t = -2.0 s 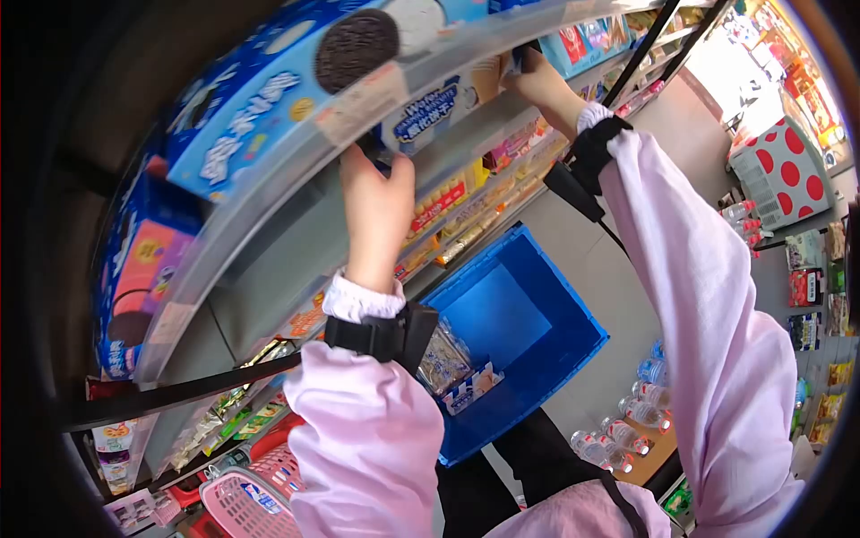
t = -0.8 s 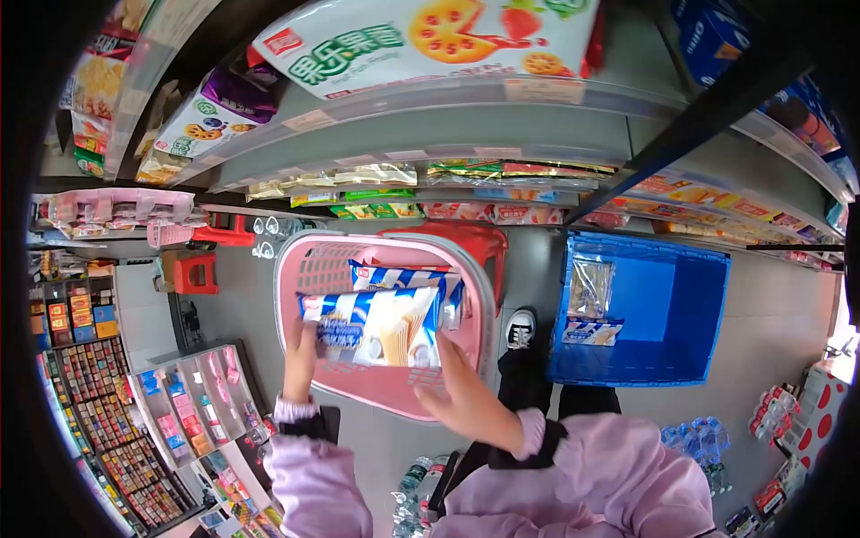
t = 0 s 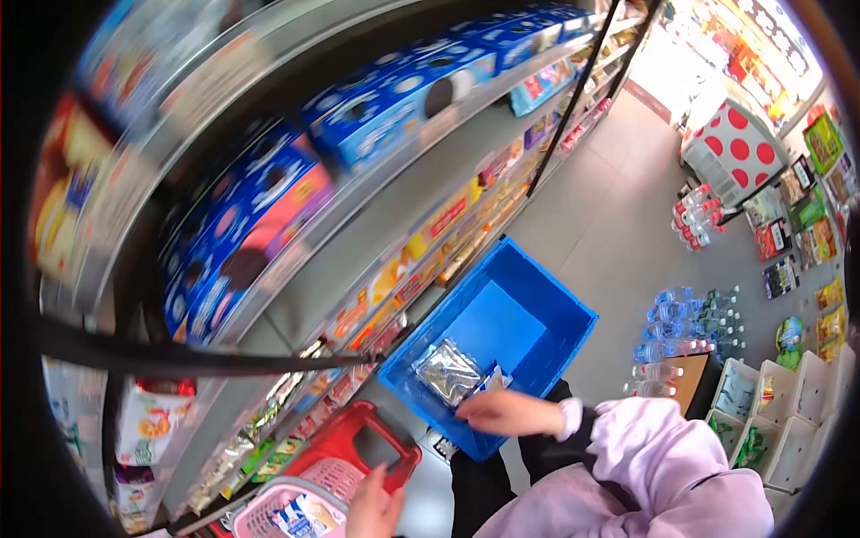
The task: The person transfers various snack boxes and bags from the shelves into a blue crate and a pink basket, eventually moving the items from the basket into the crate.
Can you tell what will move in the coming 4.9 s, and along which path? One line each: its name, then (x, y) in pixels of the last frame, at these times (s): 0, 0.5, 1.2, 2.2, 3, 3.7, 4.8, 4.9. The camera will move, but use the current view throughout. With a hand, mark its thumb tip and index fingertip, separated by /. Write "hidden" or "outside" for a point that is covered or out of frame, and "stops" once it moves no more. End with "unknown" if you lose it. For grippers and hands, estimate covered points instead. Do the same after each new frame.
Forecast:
light blue Garden wafer pack: (542, 86) (542, 86) (539, 86) outside (297, 517) stops
blue and white wafer pack: (492, 383) (492, 383) (492, 383) (492, 383) (492, 383) (483, 393) (469, 378) (449, 366)
left hand: (397, 493)/(380, 468) (527, 117)/(513, 115) (532, 91)/(520, 92) outside outside (473, 407)/(471, 409) (445, 435)/(403, 419) (420, 436)/(367, 418)
right hand: (476, 423)/(460, 414) (582, 103)/(581, 97) (578, 72)/(573, 68) (449, 536)/(417, 517) (384, 536)/(361, 514) (514, 369)/(514, 362) (527, 344)/(523, 332) (519, 328)/(515, 316)

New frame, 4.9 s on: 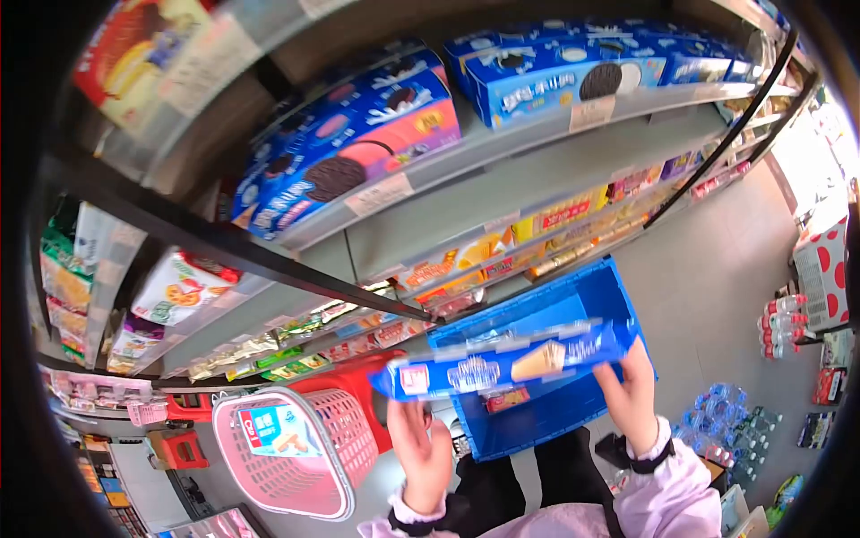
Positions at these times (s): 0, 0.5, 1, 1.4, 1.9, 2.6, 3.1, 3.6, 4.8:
blue and white wafer pack: (504, 363) (446, 203) stops
clear tray of sesame candy: (496, 362) (496, 362) (496, 362) (496, 362) (496, 362) (493, 362) (530, 382) (583, 389) (643, 255)
left hand: (439, 421)/(397, 380) (395, 246)/(358, 208) (456, 376)/(436, 350) (482, 419)/(477, 396) (493, 400)/(489, 387) (489, 377)/(475, 376) (507, 405)/(497, 398) (555, 437)/(547, 412) (656, 321)/(646, 292)
right hand: (593, 361)/(596, 347) (514, 186)/(519, 151) (554, 334)/(559, 303) (543, 404)/(543, 382) (525, 387)/(524, 375) (510, 370)/(515, 369) (556, 395)/(556, 392) (635, 426)/(624, 416) (704, 314)/(698, 279)

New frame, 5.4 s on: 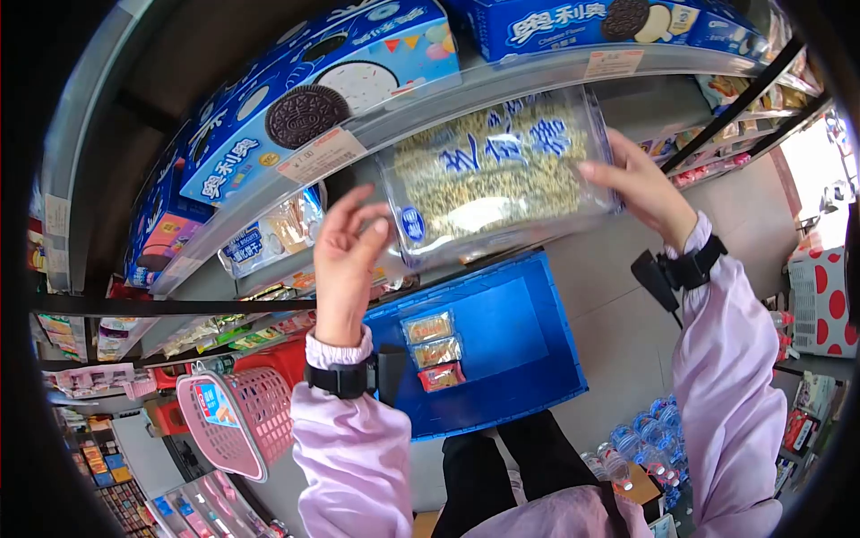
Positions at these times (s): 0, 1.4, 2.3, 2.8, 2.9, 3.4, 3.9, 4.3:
clear tray of sesame candy: (494, 175) hidden hidden (438, 160) stops
red cracker pack: (442, 377) (442, 377) (442, 374) (439, 419) (446, 428) (602, 240) (591, 113) (588, 113)
left hand: (385, 226)/(369, 188) (431, 404)/(431, 398) (429, 378)/(431, 377) (408, 433)/(411, 419) (409, 444)/(409, 424) (552, 313)/(534, 258) (587, 136)/(562, 97) (595, 141)/(548, 89)
right hand: (584, 168)/(574, 133) (476, 391)/(475, 388) (449, 368)/(452, 365) (464, 427)/(474, 412) (476, 438)/(487, 422) (654, 261)/(665, 224) (629, 96)/(625, 83) (628, 108)/(624, 87)

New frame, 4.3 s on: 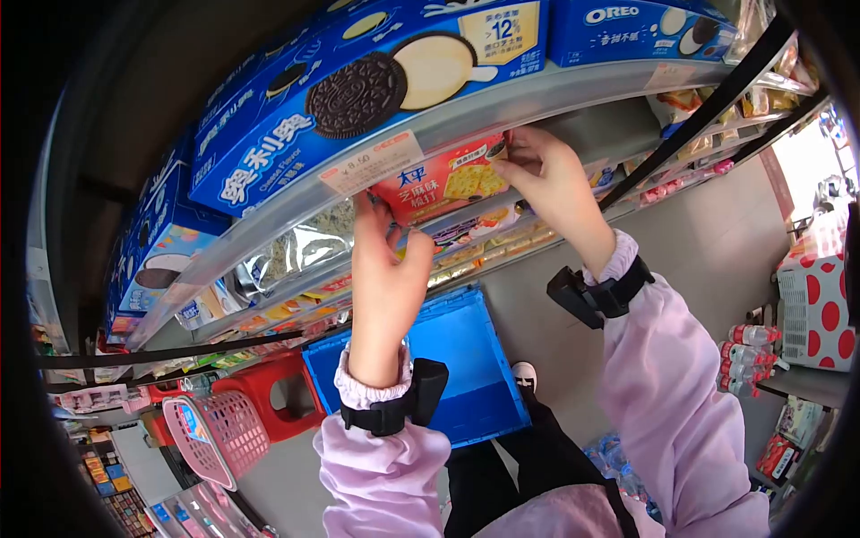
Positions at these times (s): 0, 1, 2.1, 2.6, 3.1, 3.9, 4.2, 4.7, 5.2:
clear pack of golden biscuits: (382, 379) (382, 379) (397, 388) (408, 452) (585, 237) (593, 122) (599, 127) (586, 125) (586, 125)
left hand: (421, 232)/(370, 175) (384, 401)/(387, 398) (385, 396)/(391, 396) (370, 459)/(371, 450) (493, 294)/(481, 278) (566, 140)/(550, 108) (572, 147)/(551, 101) (471, 381)/(464, 357) (386, 400)/(384, 395)
right hand: (497, 165)/(499, 134) (426, 391)/(430, 387) (421, 398)/(424, 394) (475, 457)/(475, 448) (670, 237)/(679, 222) (637, 119)/(656, 88) (638, 139)/(659, 103) (538, 363)/(533, 331) (439, 379)/(439, 371)

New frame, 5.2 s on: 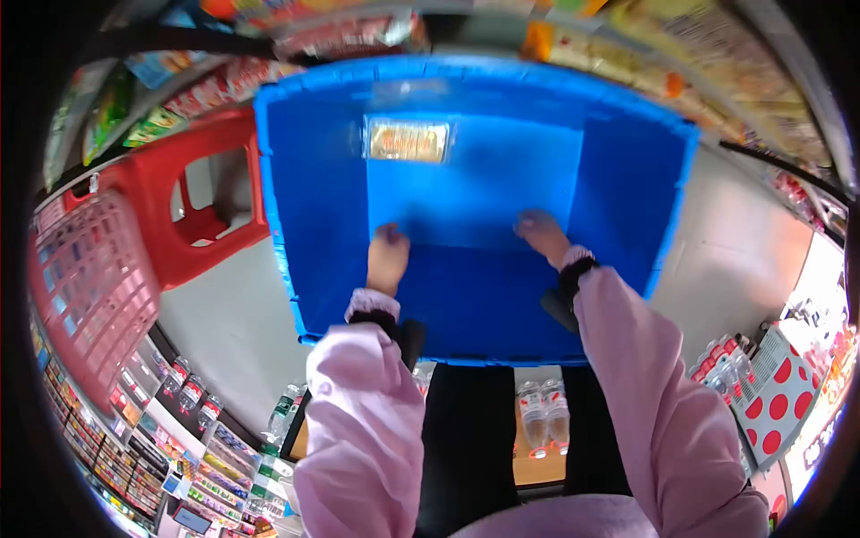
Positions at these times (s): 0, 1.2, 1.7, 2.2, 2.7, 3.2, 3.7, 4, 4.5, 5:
clear pack of golden biscuits: (407, 140) (660, 383) hidden hidden hidden hidden hidden hidden hidden hidden
left hand: (401, 237)/(395, 224) (518, 366)/(538, 336) unknown
right hand: (514, 229)/(514, 215) (719, 404)/(722, 401) unknown

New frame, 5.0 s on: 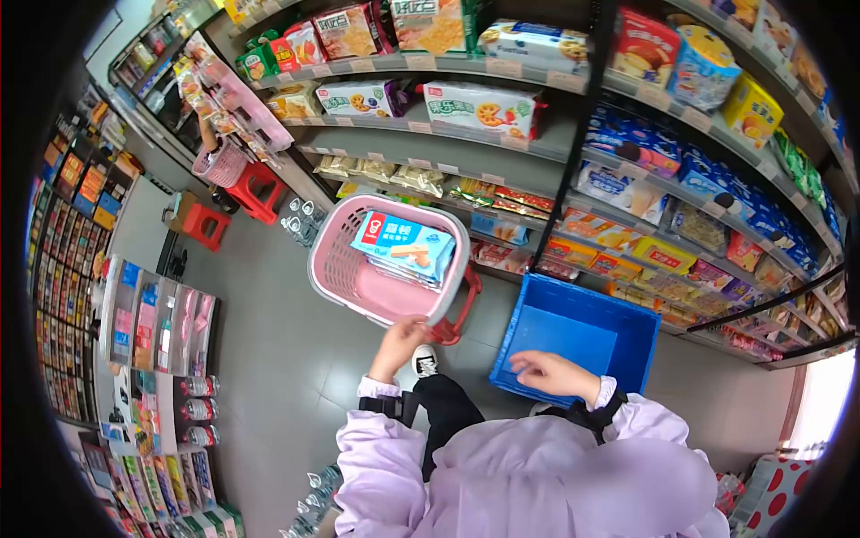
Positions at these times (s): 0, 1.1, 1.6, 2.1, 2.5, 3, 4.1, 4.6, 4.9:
blue and white striped wafer pack: hidden hidden (419, 189) (419, 189) (419, 189) (402, 240) (388, 136) (400, 137) (399, 137)
light blue Garden wafer pack: (404, 245) (386, 213) (483, 161) (487, 160) stops
left hand: (424, 328)/(428, 320) (344, 215)/(343, 212) (444, 150)/(444, 148) (470, 154)/(471, 153) (410, 180)/(413, 167) (376, 247)/(373, 240) (366, 144)/(367, 136) (381, 136)/(383, 134) (380, 141)/(382, 136)
right hand: (521, 378)/(512, 360) (414, 233)/(437, 219) (525, 171)/(538, 166) (538, 177)/(541, 177) (504, 195)/(518, 173) (427, 269)/(445, 263) (429, 155)/(440, 149) (440, 149)/(446, 142) (437, 155)/(444, 148)

